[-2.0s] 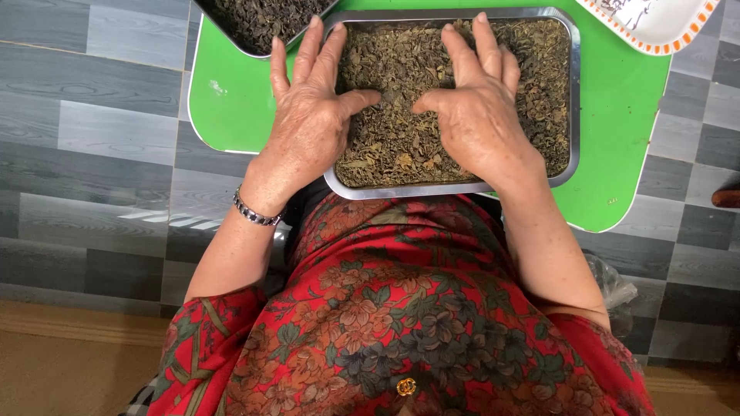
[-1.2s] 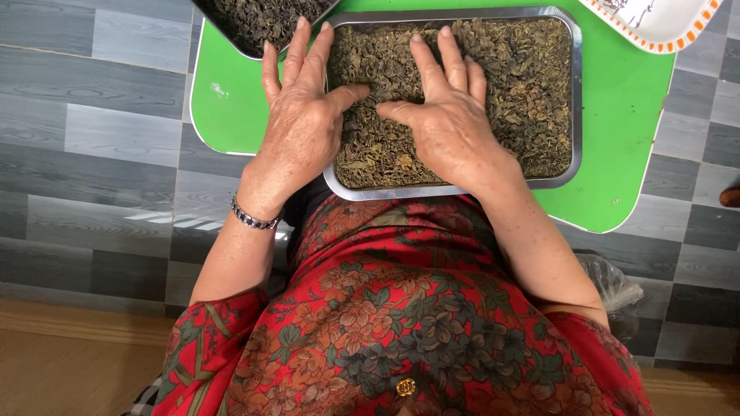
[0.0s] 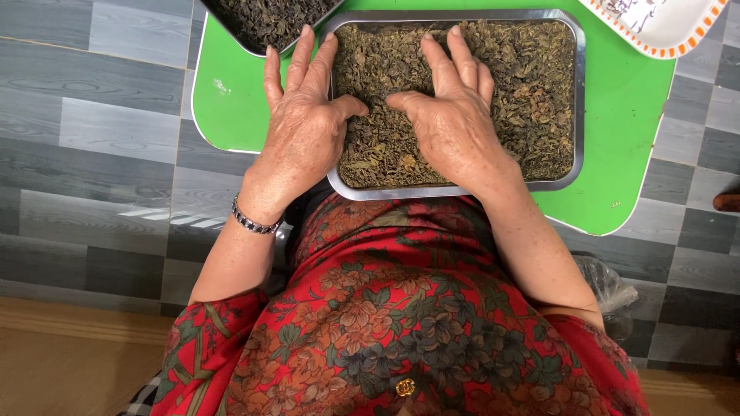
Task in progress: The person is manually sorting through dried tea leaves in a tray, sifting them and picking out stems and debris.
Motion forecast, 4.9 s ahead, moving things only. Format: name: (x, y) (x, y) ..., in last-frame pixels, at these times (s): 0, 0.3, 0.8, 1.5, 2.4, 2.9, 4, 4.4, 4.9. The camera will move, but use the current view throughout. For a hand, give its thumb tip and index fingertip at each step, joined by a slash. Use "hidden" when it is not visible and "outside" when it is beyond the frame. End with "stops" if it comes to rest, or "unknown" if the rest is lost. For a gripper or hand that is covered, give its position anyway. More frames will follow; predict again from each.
left hand: (339, 110)/(365, 109) (338, 109)/(365, 107) (342, 107)/(363, 107) (393, 105)/(386, 96) (338, 41)/(336, 48) (369, 77)/(368, 70) (393, 110)/(409, 90) (401, 88)/(395, 90) (412, 101)/(404, 103)
right hand: (414, 108)/(390, 105) (396, 108)/(408, 121) (392, 103)/(401, 116) (405, 97)/(402, 95) (426, 91)/(418, 83) (432, 129)/(433, 122) (434, 136)/(433, 127) stops

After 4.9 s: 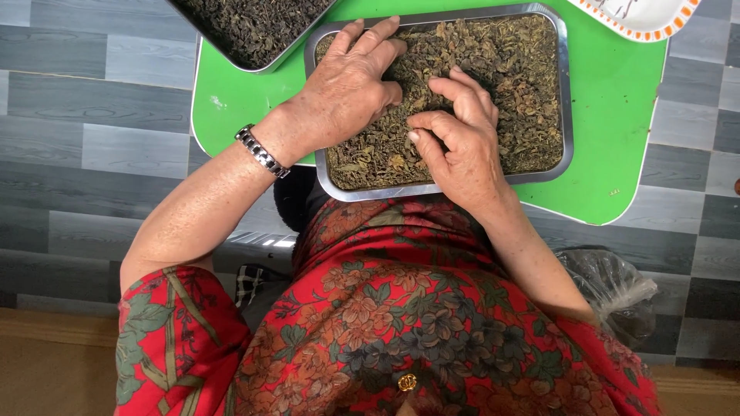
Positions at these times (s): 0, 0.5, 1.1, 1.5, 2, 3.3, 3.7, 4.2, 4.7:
left hand: (394, 99)/(387, 102) (395, 96)/(388, 102) (395, 104)/(395, 106) (398, 96)/(385, 99) (389, 107)/(389, 101) (390, 115)/(383, 97) (393, 117)/(392, 82) (336, 87)/(341, 78) (325, 91)/(326, 76)
right hand: (413, 131)/(411, 121) (412, 132)/(411, 123) (412, 129)/(410, 120) (414, 127)/(412, 120) (395, 103)/(394, 90) (400, 103)/(393, 95) (391, 108)/(397, 105) unknown

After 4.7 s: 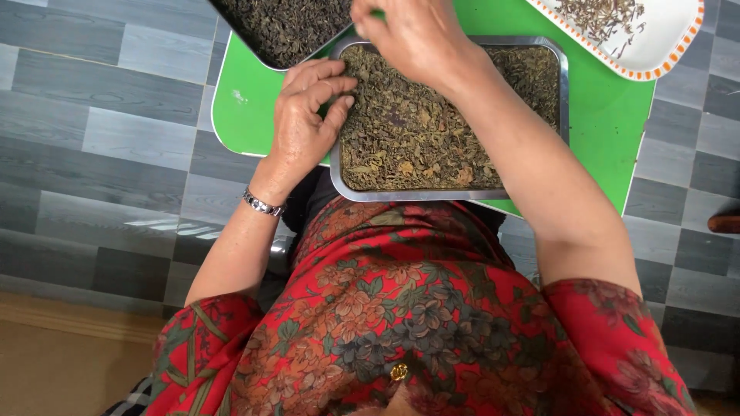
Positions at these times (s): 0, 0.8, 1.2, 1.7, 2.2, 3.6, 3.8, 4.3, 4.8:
left hand: (350, 95)/(353, 82) (340, 88)/(348, 77) (342, 95)/(351, 82) (393, 99)/(406, 98) (398, 92)/(396, 91) (403, 86)/(406, 89) (401, 87)/(404, 90) unknown

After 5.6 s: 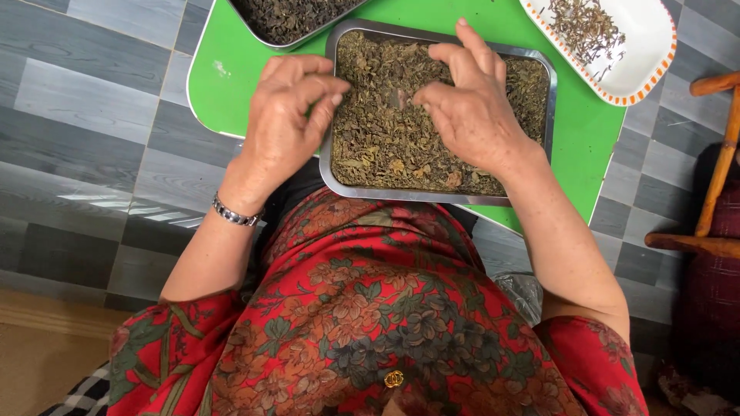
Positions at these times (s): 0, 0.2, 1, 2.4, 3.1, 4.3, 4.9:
small dried tea leaf piece: hidden hidden hidden (421, 103) (405, 108) hidden hidden
left hand: (340, 94)/(344, 87) (359, 117)/(369, 107) (402, 159)/(383, 132) (402, 119)/(399, 111) (406, 115)/(399, 115) outside/(247, 16) (318, 80)/(316, 75)
right hand: (430, 104)/(423, 111) (434, 115)/(415, 122) (433, 103)/(426, 102) (428, 103)/(424, 104) (412, 111)/(405, 107) (396, 126)/(398, 121) (392, 113)/(373, 110)

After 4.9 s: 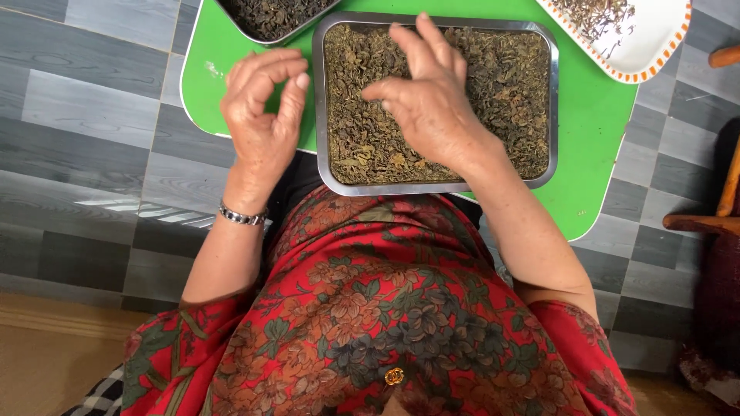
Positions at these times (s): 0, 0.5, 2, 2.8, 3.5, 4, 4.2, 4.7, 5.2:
left hand: (306, 74)/(304, 69) (330, 101)/(323, 81) (331, 98)/(332, 87) (329, 100)/(333, 88) (386, 116)/(394, 102) (392, 128)/(397, 108) (383, 122)/(394, 111) (350, 83)/(361, 79) outside/(176, 7)
right hand: (387, 104)/(366, 102) (401, 113)/(351, 91) (396, 89)/(396, 96) (396, 91)/(391, 95) (395, 109)/(402, 103) (397, 110)/(397, 108) (399, 112)/(396, 107) (413, 103)/(407, 98) (414, 136)/(415, 129)

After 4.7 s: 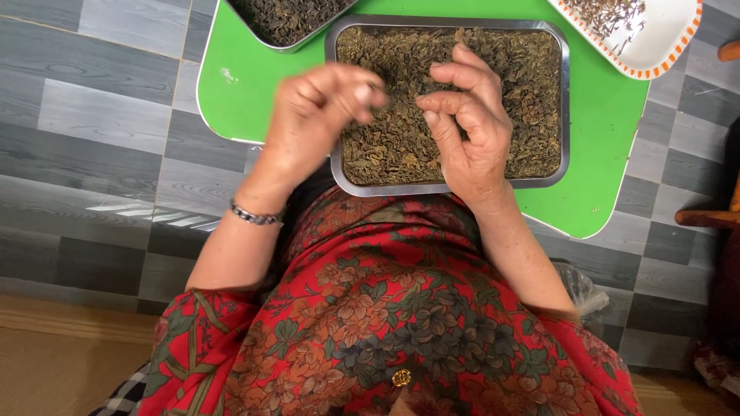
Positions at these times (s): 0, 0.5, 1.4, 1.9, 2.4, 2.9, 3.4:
left hand: (366, 90)/(376, 85) outside/(195, 20) (401, 143)/(373, 88) (404, 159)/(388, 112) (402, 145)/(375, 87) (373, 140)/(336, 72) (369, 139)/(340, 79)
right hand: (428, 107)/(422, 102) (427, 139)/(429, 132) (440, 175)/(438, 169) (439, 166)/(441, 160) (439, 166)/(442, 161) (391, 93)/(387, 97) (389, 88)/(397, 90)

